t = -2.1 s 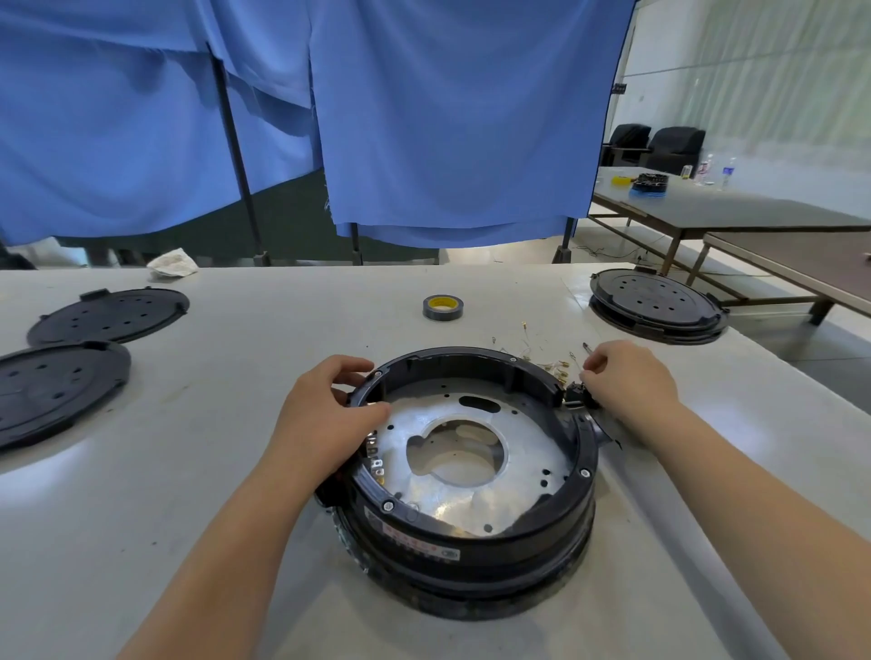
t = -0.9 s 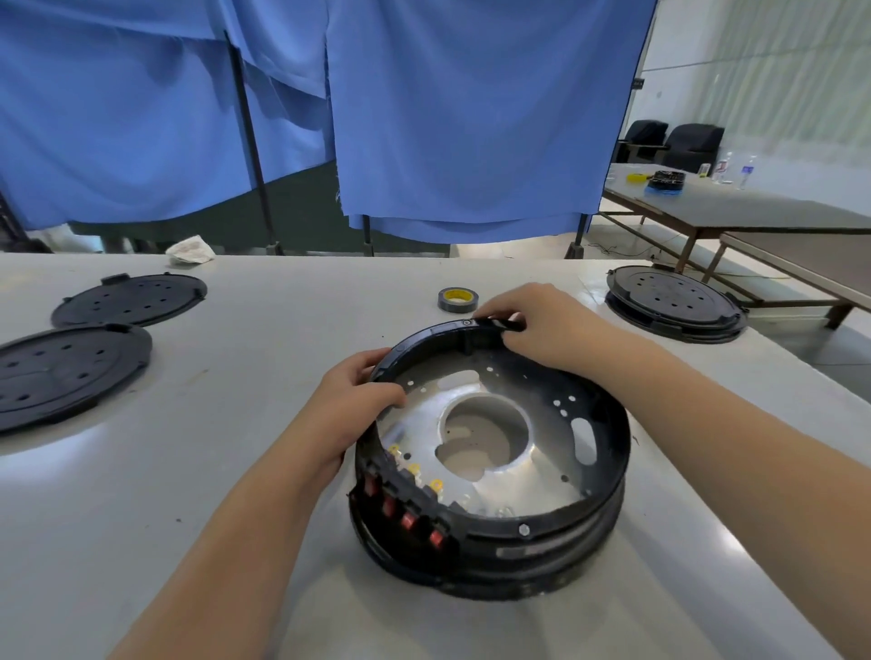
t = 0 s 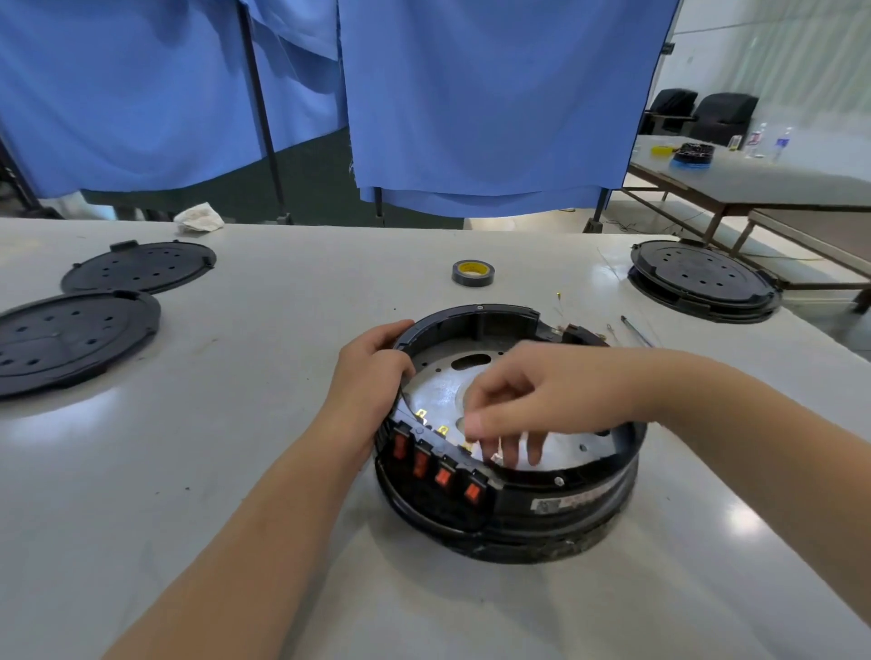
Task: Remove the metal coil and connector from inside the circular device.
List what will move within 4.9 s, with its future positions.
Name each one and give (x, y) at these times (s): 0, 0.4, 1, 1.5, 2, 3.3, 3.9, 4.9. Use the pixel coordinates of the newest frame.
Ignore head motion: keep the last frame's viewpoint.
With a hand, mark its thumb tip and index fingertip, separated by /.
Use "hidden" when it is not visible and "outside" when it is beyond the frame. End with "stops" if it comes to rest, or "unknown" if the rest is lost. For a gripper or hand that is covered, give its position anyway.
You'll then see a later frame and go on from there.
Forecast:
red and black rocker switch: (474, 491) (474, 491) (474, 491) (474, 491) (471, 501) (471, 501) (469, 505) (468, 510)
right hand: (459, 424)/(474, 444) (478, 457)/(504, 474) (460, 452)/(480, 488) (400, 429)/(436, 506) (401, 424)/(459, 491) (463, 401)/(474, 448) (443, 397)/(500, 441) (462, 467)/(516, 466)

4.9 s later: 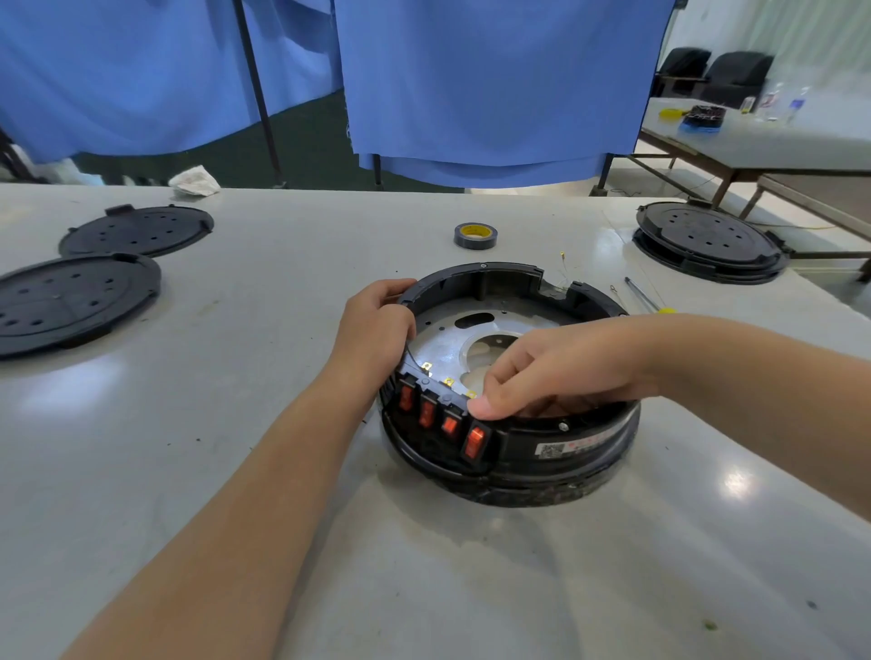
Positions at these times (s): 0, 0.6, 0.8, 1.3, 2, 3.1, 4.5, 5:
round black housing with metal plate: (513, 381) (512, 380) (512, 380) (513, 380) (512, 381) (490, 374) (490, 337) (484, 351)
red and black rocker switch: (475, 441) (477, 443) (470, 454) (469, 452) (465, 445) (627, 354) hidden (624, 362)
left hand: (406, 334)/(429, 285) (404, 332)/(429, 284) (404, 331)/(427, 281) (405, 332)/(428, 284) (405, 334)/(426, 284) (397, 333)/(422, 286) (381, 323)/(401, 266) (383, 304)/(410, 275)
right hand: (467, 415)/(520, 412) (452, 417)/(498, 429) (444, 435)/(500, 429) (444, 428)/(505, 431) (446, 468)/(433, 454) (611, 338)/(618, 347) (427, 355)/(467, 379) (430, 321)/(470, 355)

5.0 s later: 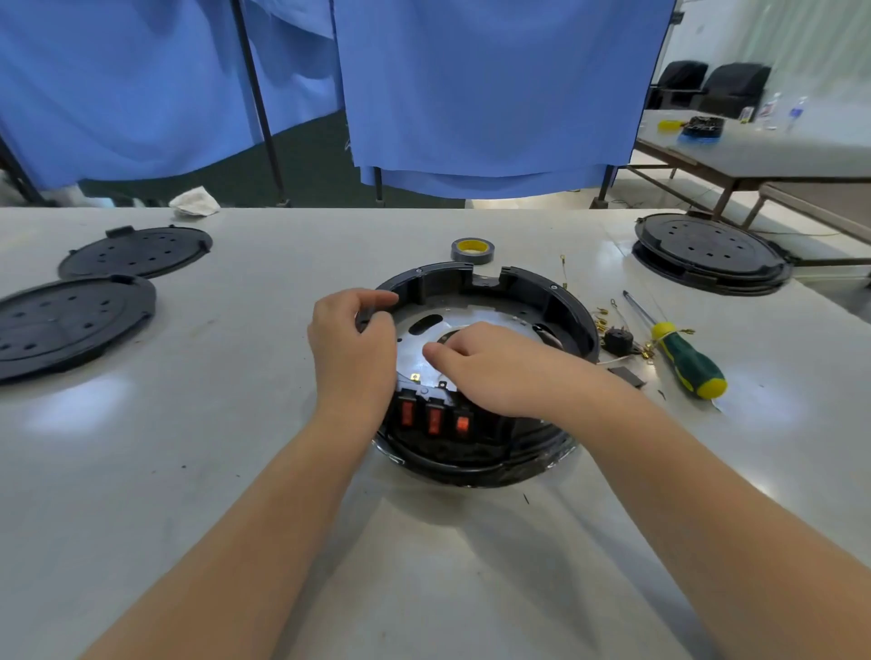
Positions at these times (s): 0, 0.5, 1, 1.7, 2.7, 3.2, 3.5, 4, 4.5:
left hand: (373, 324)/(400, 294) (411, 317)/(437, 339) (412, 319)/(433, 342) stops
right hand: (421, 341)/(462, 375) (429, 348)/(464, 383) (428, 351)/(470, 380) (426, 351)/(467, 384) (451, 433)/(432, 397) (455, 438)/(433, 402) (448, 437)/(438, 404) (460, 455)/(448, 399) (515, 408)/(469, 424)

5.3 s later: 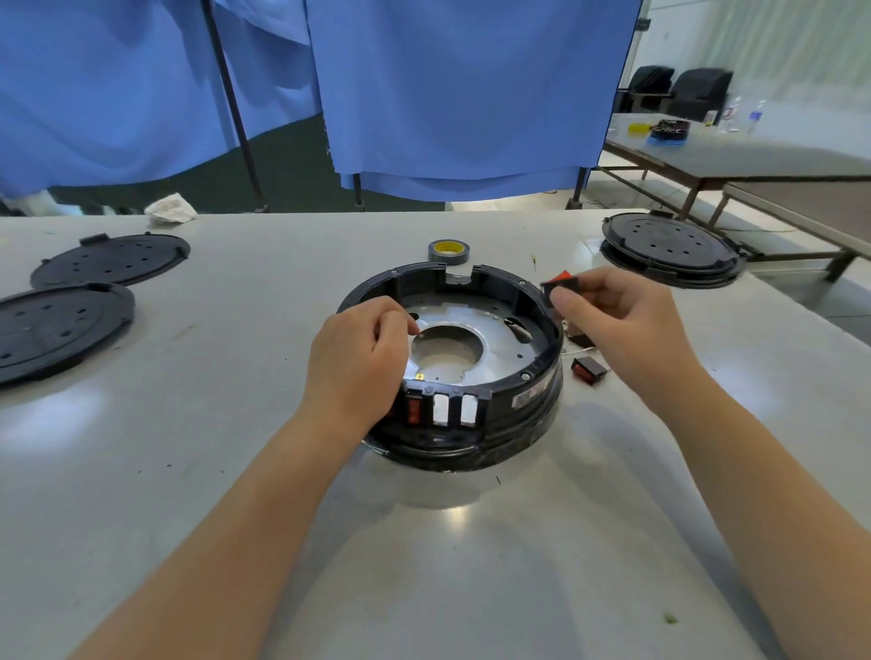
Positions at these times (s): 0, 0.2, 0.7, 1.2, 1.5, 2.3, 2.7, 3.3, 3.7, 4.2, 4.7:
round black housing with metal plate: (448, 363) (449, 363) (451, 362) (453, 367) (460, 369) stops
red and black rocker switch: (561, 286) (595, 309) (589, 347) stops
red and black rocker switch: (414, 410) (414, 410) (414, 410) (414, 410) (414, 410) (414, 410) (414, 410) (445, 423) stops
left hand: (386, 320)/(422, 336) (387, 319)/(419, 333) (376, 316)/(404, 341) (378, 323)/(404, 351) (403, 330)/(418, 356) (406, 326)/(419, 354) (406, 326)/(417, 354) stops
right hand: (554, 295)/(554, 290) (585, 312)/(592, 316) (579, 327)/(588, 331) (469, 353)/(460, 366) (440, 372)/(456, 397) (416, 353)/(437, 393) (411, 358)/(427, 398) (415, 351)/(461, 379) (426, 363)/(466, 380) (427, 380)/(464, 410) (434, 411)/(455, 422)

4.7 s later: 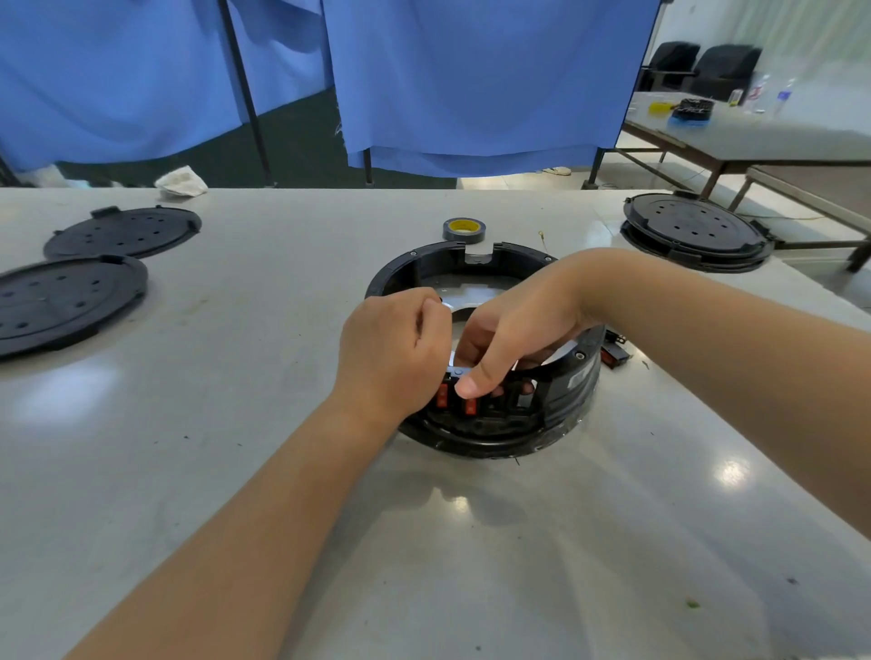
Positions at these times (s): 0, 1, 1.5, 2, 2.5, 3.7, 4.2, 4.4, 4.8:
right hand: (453, 389)/(475, 401) (433, 345)/(471, 392) (465, 360)/(460, 378) (441, 344)/(493, 368) (441, 359)/(476, 386) (454, 377)/(481, 377) (454, 366)/(481, 376) (464, 361)/(479, 375) (461, 370)/(479, 380)

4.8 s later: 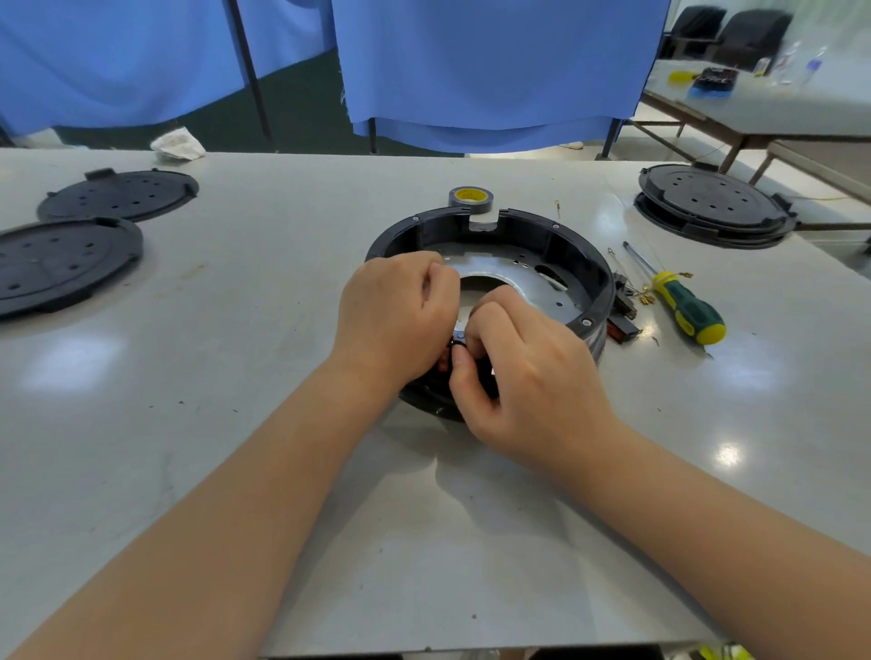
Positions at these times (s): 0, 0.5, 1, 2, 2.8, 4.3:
round black housing with metal plate: (489, 314) (489, 314) (488, 317) (466, 307) (484, 312) (485, 312)
red and black rocker switch: (479, 365) (474, 362) (473, 364) (623, 314) stops
red and black rocker switch: (444, 362) (444, 362) (444, 362) (444, 362) (444, 362) (462, 363)
left hand: (433, 266)/(432, 296) (433, 265)/(437, 298) (433, 265)/(437, 297) (412, 265)/(413, 298) (434, 260)/(459, 297) (409, 259)/(423, 290)
right hand: (464, 340)/(483, 351) (458, 363)/(502, 352) (460, 347)/(502, 380) (629, 294)/(632, 325) (466, 296)/(506, 342) (421, 290)/(440, 328)

